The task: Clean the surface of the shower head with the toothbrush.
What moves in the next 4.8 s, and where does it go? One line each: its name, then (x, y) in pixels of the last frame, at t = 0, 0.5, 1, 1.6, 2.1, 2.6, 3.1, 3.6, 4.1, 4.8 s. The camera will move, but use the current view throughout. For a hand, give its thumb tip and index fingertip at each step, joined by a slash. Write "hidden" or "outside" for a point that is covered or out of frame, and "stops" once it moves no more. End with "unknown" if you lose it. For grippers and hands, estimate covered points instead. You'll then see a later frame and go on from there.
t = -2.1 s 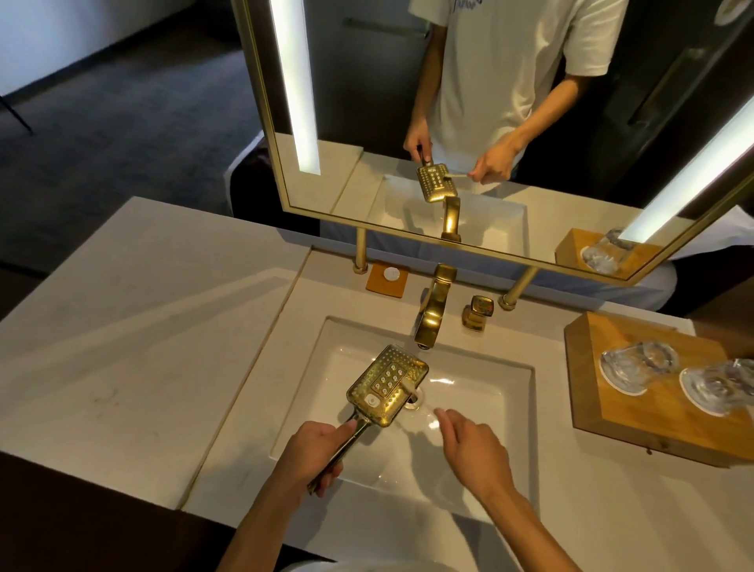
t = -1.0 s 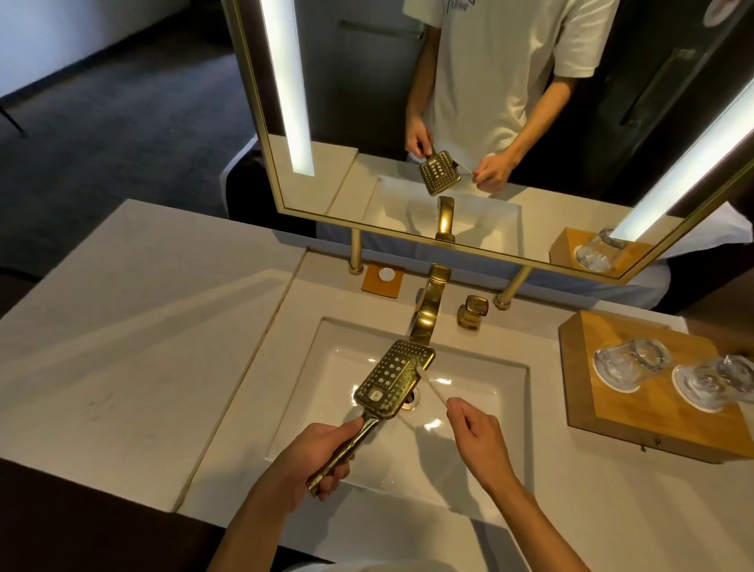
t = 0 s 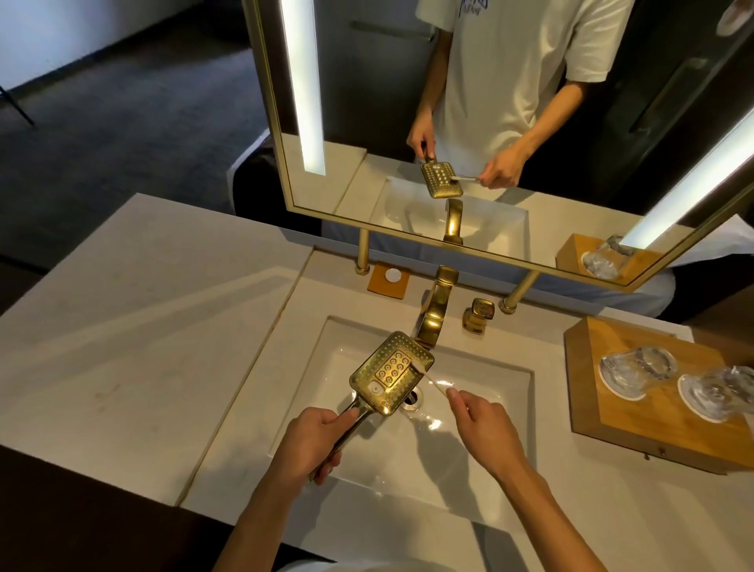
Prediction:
gold handheld shower head: (381, 384) (380, 387) (381, 391) (386, 399) (387, 403) (390, 402) (390, 410) (391, 415) (394, 420) (398, 409)
white toothbrush: (441, 387) (447, 377) (449, 378) (413, 411) (426, 400) (432, 388) (439, 385) (443, 382) (442, 386) (413, 407)
left hand: (355, 409)/(336, 440) (355, 412)/(336, 445) (354, 415)/(336, 446) (357, 421)/(337, 452) (358, 424)/(338, 456) (361, 420)/(343, 451) (363, 424)/(345, 452) (362, 427)/(344, 456) (363, 431)/(347, 458) (372, 420)/(351, 450)
right hand: (451, 389)/(459, 426) (463, 385)/(467, 420) (461, 384)/(472, 422) (424, 412)/(439, 446) (435, 399)/(449, 436) (439, 390)/(449, 426) (444, 383)/(447, 412) (449, 375)/(458, 398) (449, 382)/(460, 409) (423, 403)/(436, 428)

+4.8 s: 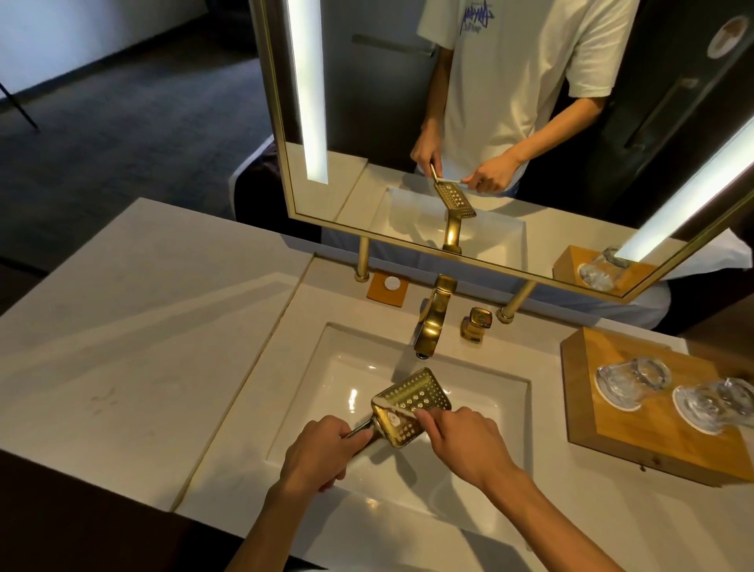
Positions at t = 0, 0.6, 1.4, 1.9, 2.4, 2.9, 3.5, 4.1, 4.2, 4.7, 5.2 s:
gold handheld shower head: (396, 416) (396, 414) (399, 418) (399, 415) (396, 406) (400, 407) (399, 404) (400, 413) (400, 410) (396, 403) (391, 398)
white toothbrush: (410, 414) (408, 435) (412, 408) (425, 424) (419, 424) (421, 428) (418, 421) (425, 425) (423, 421) (414, 423) (454, 402)
right hand: (420, 410)/(433, 436) (423, 434)/(441, 457) (421, 403)/(436, 429) (437, 422)/(459, 458) (426, 421)/(452, 458) (428, 426)/(447, 464) (422, 420)/(438, 458) (431, 422)/(447, 451) (429, 418)/(444, 448) (421, 424)/(438, 457) (463, 405)/(474, 447)

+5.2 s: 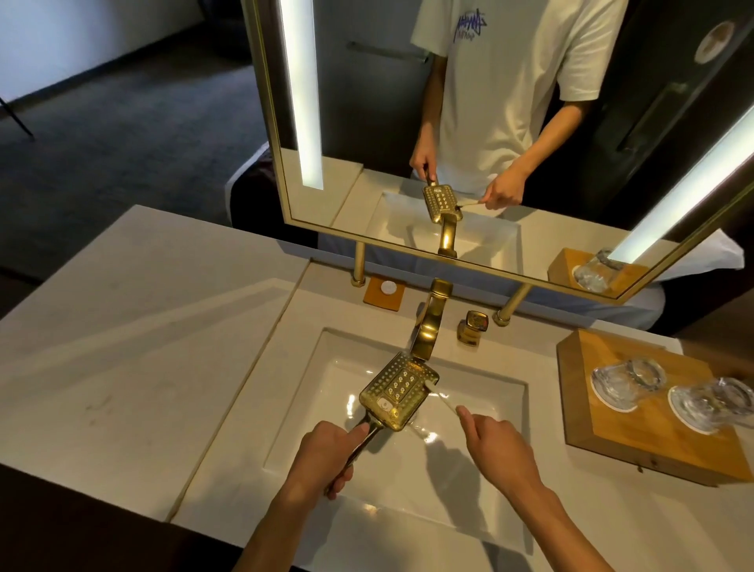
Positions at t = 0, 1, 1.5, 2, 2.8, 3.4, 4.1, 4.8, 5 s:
gold handheld shower head: (389, 402) (387, 408) (390, 410) (391, 416) (394, 412) (401, 420) stops
white toothbrush: (451, 406) (441, 410) (446, 410) (455, 412) (457, 416) (460, 411) (440, 413) (433, 426) (458, 412)
left hand: (366, 425)/(348, 458) (362, 432)/(343, 466) (363, 432)/(342, 463) (364, 436)/(343, 467) stops
right hand: (461, 408)/(472, 450) (449, 410)/(462, 453) (453, 414)/(457, 457) (465, 415)/(462, 455) (466, 423)/(468, 465) (467, 407)/(471, 446) (446, 411)/(456, 448) (445, 426)/(458, 467) (469, 412)/(476, 448)

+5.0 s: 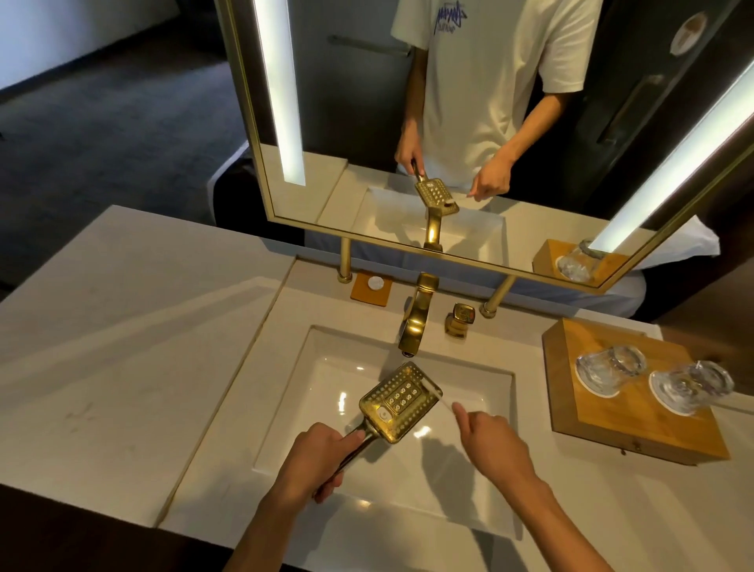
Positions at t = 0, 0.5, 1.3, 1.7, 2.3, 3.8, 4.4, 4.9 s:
white toothbrush: (447, 405) (453, 398) (440, 388) (436, 390) (417, 399) (415, 417) (409, 434) (409, 433)
right hand: (456, 404)/(464, 440) (462, 391)/(468, 419) (442, 376)/(453, 406) (440, 380)/(450, 403) (424, 393)/(434, 422) (424, 413)/(446, 442) (421, 434)/(443, 461) (421, 432)/(441, 461)

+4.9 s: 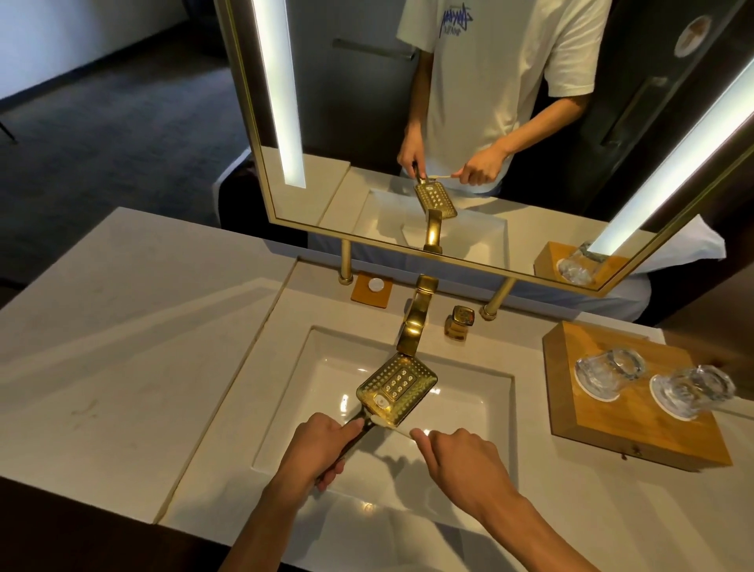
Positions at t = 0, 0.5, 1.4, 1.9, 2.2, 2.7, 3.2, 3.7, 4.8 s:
gold handheld shower head: (385, 399) (383, 402) (379, 412) (382, 420) (386, 420) (390, 425) (387, 425) (386, 421) (402, 423)
white toothbrush: (404, 433) (424, 418) (428, 423) (418, 422) (425, 415) (412, 422) (407, 418) (420, 402) (429, 414)
left hand: (360, 420)/(338, 450) (356, 423)/(337, 452) (351, 431)/(330, 462) (354, 437)/(333, 467) (357, 436)/(337, 469) (361, 440)/(339, 471) (359, 442)/(336, 473) (360, 437)/(336, 468) (375, 437)/(351, 471)
right hand: (416, 432)/(436, 462) (434, 419)/(450, 454) (436, 421)/(443, 462) (426, 418)/(440, 456) (433, 415)/(442, 451) (421, 417)/(431, 451) (414, 410)/(423, 437) (426, 394)/(435, 420) (435, 407)/(444, 439)

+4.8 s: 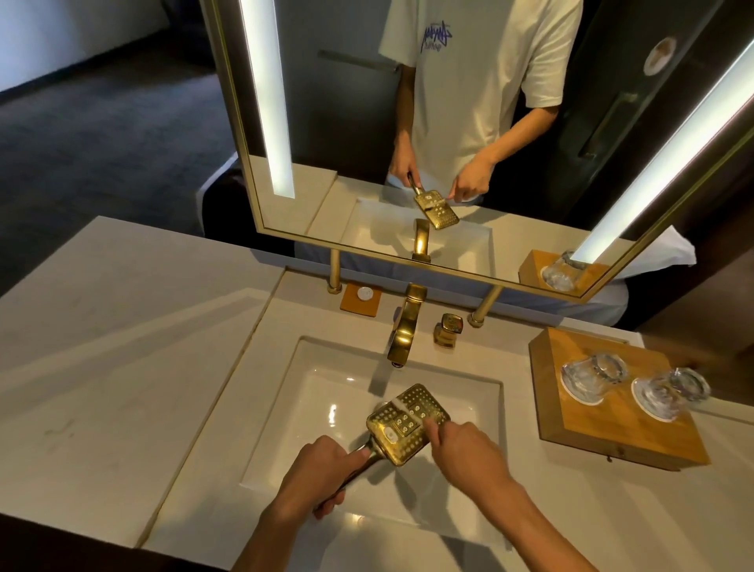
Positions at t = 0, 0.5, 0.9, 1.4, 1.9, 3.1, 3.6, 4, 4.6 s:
gold handheld shower head: (395, 433) (396, 428) (391, 427) (388, 430) (384, 426) (379, 423) (390, 421) (399, 428) (428, 434)
white toothbrush: (422, 423) (404, 431) (396, 434) (439, 408) (440, 407) (437, 423) (432, 413) (451, 416) (526, 408)
left hand: (368, 448)/(344, 485) (367, 447)/(342, 482) (363, 445)/(340, 480) (362, 449)/(337, 482) (355, 445)/(334, 478) (351, 443)/(330, 475) (361, 442)/(343, 476) (369, 450)/(354, 483) (401, 458)/(390, 499)
right hand: (427, 416)/(437, 448) (410, 427)/(423, 462) (406, 428)/(421, 461) (444, 399)/(453, 430) (447, 403)/(456, 436) (446, 423)/(453, 461) (439, 411)/(450, 446) (460, 416)/(467, 448) (539, 435)/(537, 427)

